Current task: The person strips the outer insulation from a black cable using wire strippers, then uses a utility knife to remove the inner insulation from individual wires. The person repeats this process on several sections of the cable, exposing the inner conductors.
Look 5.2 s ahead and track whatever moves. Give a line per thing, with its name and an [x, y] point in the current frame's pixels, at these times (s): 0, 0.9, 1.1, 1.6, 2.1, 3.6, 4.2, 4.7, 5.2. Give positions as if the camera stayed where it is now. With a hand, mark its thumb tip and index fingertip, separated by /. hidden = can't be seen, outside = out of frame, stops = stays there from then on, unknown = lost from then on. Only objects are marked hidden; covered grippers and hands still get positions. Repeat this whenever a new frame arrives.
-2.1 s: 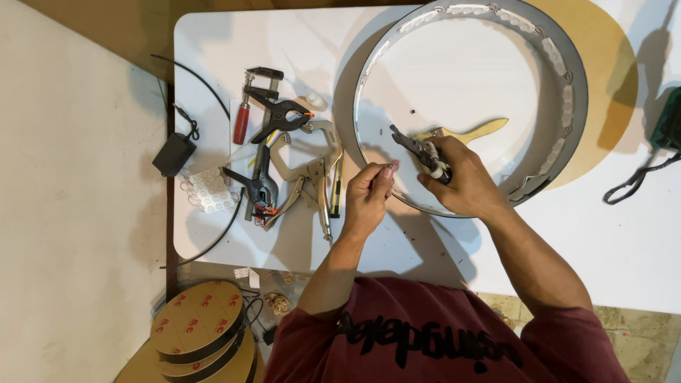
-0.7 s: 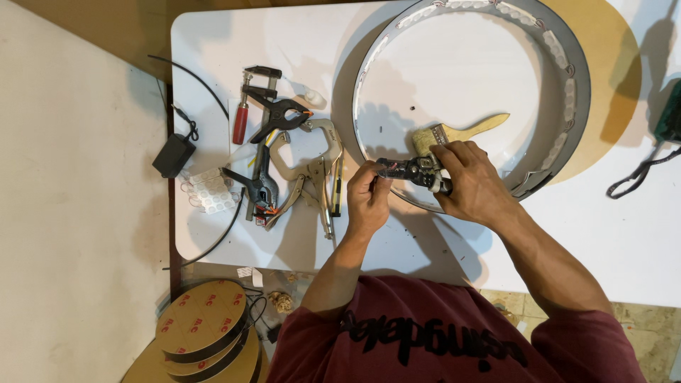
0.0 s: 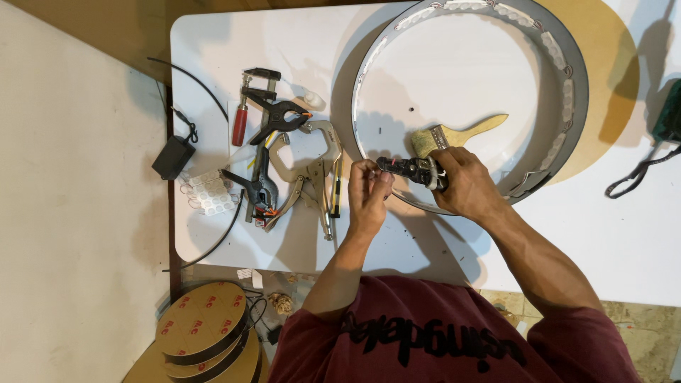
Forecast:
black and grey wire strippers: [417, 170] [431, 141] [447, 122] [422, 144] [418, 154] stops
long black cable: [376, 173] [369, 174] [379, 169] [380, 199] [382, 169] [365, 167] [398, 147] [393, 151] [372, 134]
left hand: [385, 175]/[381, 172] [398, 167]/[376, 178] [404, 165]/[388, 163] [385, 165]/[396, 162] [388, 162]/[395, 165] [345, 121]/[362, 145] [399, 185]/[417, 194] [380, 118]/[396, 112] [375, 132]/[391, 139]
right hand: [434, 180]/[428, 158] [441, 162]/[445, 146] [452, 149]/[464, 121] [422, 166]/[435, 131] [399, 162]/[395, 156] [390, 270]/[370, 247] [401, 106]/[397, 114] [381, 192]/[378, 199] [373, 233]/[367, 229]

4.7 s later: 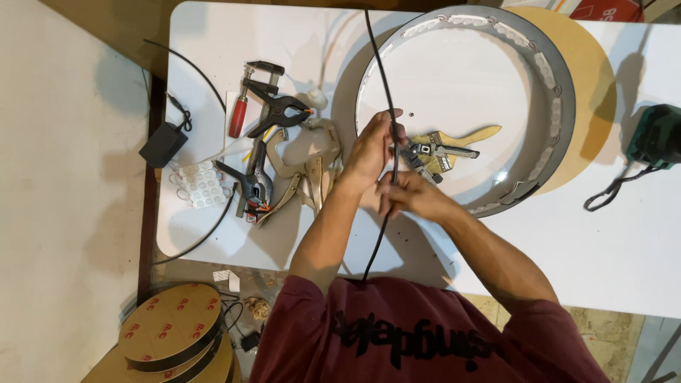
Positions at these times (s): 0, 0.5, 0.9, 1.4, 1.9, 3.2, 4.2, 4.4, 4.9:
black and grey wire strippers: [424, 154] [424, 154] [424, 154] [424, 154] [424, 154] [424, 154] [425, 206] stops
long black cable: [395, 149] [377, 130] [413, 145] [441, 141] [362, 163] [358, 118] [357, 111] stops
left hand: [385, 115]/[400, 112] [379, 129]/[394, 137] [407, 197]/[418, 212] [414, 192]/[423, 187] [360, 174]/[372, 188] [384, 203]/[392, 212] [378, 190]/[382, 200] stops
right hand: [381, 189]/[377, 196] [371, 229]/[364, 225] [407, 137]/[401, 127] [420, 151]/[413, 155] [397, 194]/[387, 154] [386, 197]/[389, 187] [446, 235]/[404, 192] [435, 235]/[391, 188] [434, 236]/[390, 185]

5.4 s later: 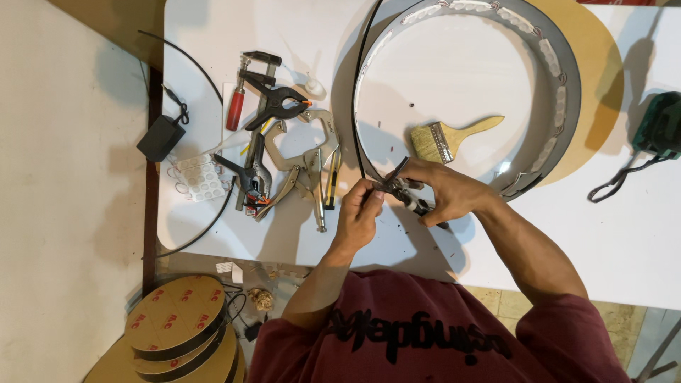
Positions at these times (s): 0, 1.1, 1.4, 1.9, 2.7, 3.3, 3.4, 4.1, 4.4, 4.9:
black and grey wire strippers: [409, 195] [408, 212] [408, 212] [399, 191] [424, 148] [419, 143] stops
long black cable: [353, 104] [329, 102] [345, 103] [348, 103] [349, 118] [339, 123] [335, 120] [311, 112] [307, 110] [344, 112]
left hand: [379, 193]/[381, 201] [390, 188]/[388, 187] [390, 189]/[385, 190] [391, 201]/[384, 207] [355, 188]/[359, 193] [350, 200]/[353, 204] [346, 202]/[349, 207] [328, 200]/[328, 201] [326, 206]/[328, 200] [369, 213]/[363, 184]
right hand: [424, 221]/[387, 180] [406, 235]/[405, 214] [401, 235]/[397, 205] [394, 218]/[392, 176] [419, 173]/[433, 136] [358, 186]/[356, 191] [358, 186]/[351, 193] [355, 222]/[347, 205] [333, 240]/[333, 228] [366, 217]/[364, 215]

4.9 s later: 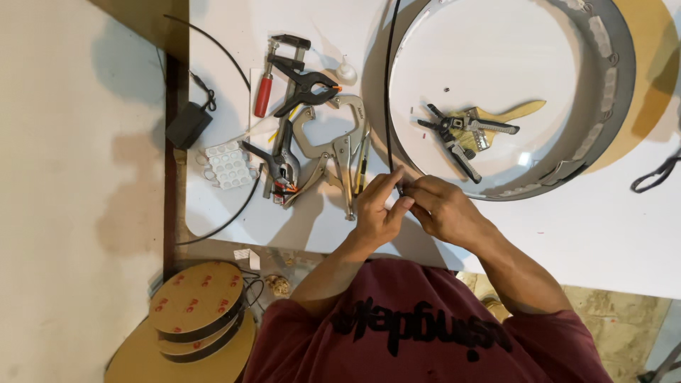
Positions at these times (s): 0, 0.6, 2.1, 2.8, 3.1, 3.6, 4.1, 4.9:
long black cable: [386, 90] [399, 112] [389, 98] [383, 89] [374, 86] [380, 87] [381, 87] [389, 83]
short piece of black cable sheath: hidden hidden hidden hidden hidden [475, 168] [448, 239] [448, 239]
left hand: [411, 197]/[404, 167] [454, 201]/[445, 183] [413, 199]/[407, 171] [412, 175]/[406, 174] [408, 179]/[410, 177] [385, 183]/[388, 186] [415, 190]/[412, 189] [389, 160]/[395, 156]
right hand: [405, 201]/[403, 199] [442, 196]/[441, 199] [408, 209]/[409, 209] [412, 178]/[414, 179] [415, 182]/[415, 183] [459, 173]/[457, 179] [409, 172]/[408, 168] [453, 170]/[468, 118]

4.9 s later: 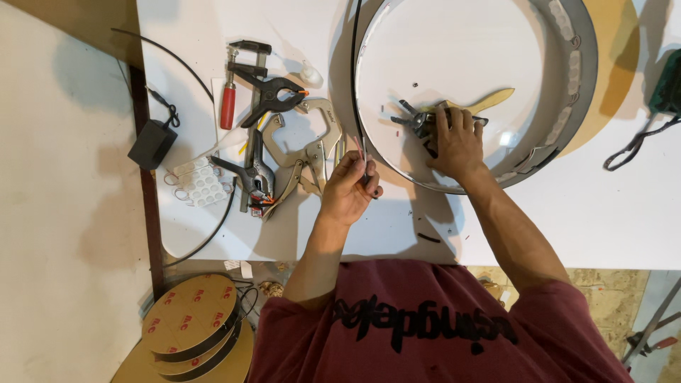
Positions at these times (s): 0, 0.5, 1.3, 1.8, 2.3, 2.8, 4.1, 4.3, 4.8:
black and grey wire strippers: [428, 123] [418, 162] [401, 172] [399, 172] [399, 175] [406, 174] [422, 145] [422, 129] [421, 131]
long black cable: [353, 85] [348, 86] [352, 90] [346, 90] [348, 89] [325, 89] [348, 82] [348, 81] [341, 84]
left hand: [362, 164]/[367, 159] [372, 171]/[372, 174] [366, 175]/[363, 178] [366, 176]/[369, 184] [364, 177]/[367, 188] [384, 178]/[367, 182] [363, 174]/[368, 177] [363, 171]/[362, 173] [379, 159]/[376, 167]
right hand: [429, 164]/[439, 111] [438, 185]/[415, 141] [419, 188]/[409, 147] [411, 179]/[403, 153] [412, 190]/[400, 156] [418, 188]/[402, 162] [423, 172]/[435, 129] [419, 158]/[438, 119] [376, 172]/[391, 158]

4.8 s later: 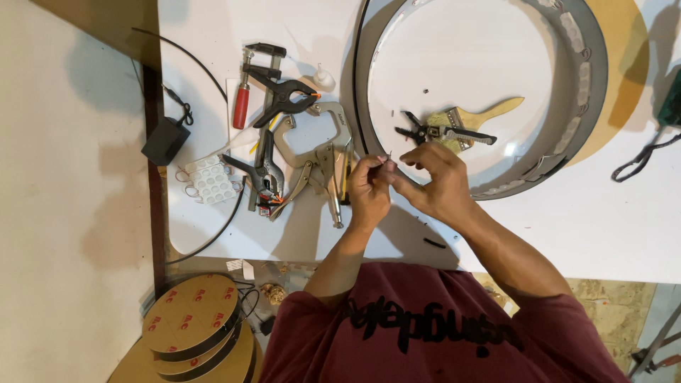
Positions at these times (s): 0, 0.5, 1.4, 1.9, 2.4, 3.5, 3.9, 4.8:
black and grey wire strippers: [431, 134] [431, 134] [431, 134] [431, 134] [431, 134] [431, 134] [432, 136] [430, 183]
long black cable: [354, 87] [365, 88] [368, 92] [367, 90] [364, 90] [366, 85] [365, 81] [368, 87]
left hand: [389, 162]/[386, 169] [391, 180]/[394, 179] [402, 185]/[398, 184] [403, 187]/[402, 188] [405, 188]/[400, 180] [393, 173]/[394, 177] [391, 166]/[393, 168] [390, 185]/[388, 193]
right hand: [386, 174]/[401, 161] [402, 175]/[400, 175] [398, 178]/[400, 177] [395, 178]/[401, 172] [400, 181]/[403, 181] [419, 161]/[437, 117] [434, 174]/[445, 125] [444, 196]/[429, 155]

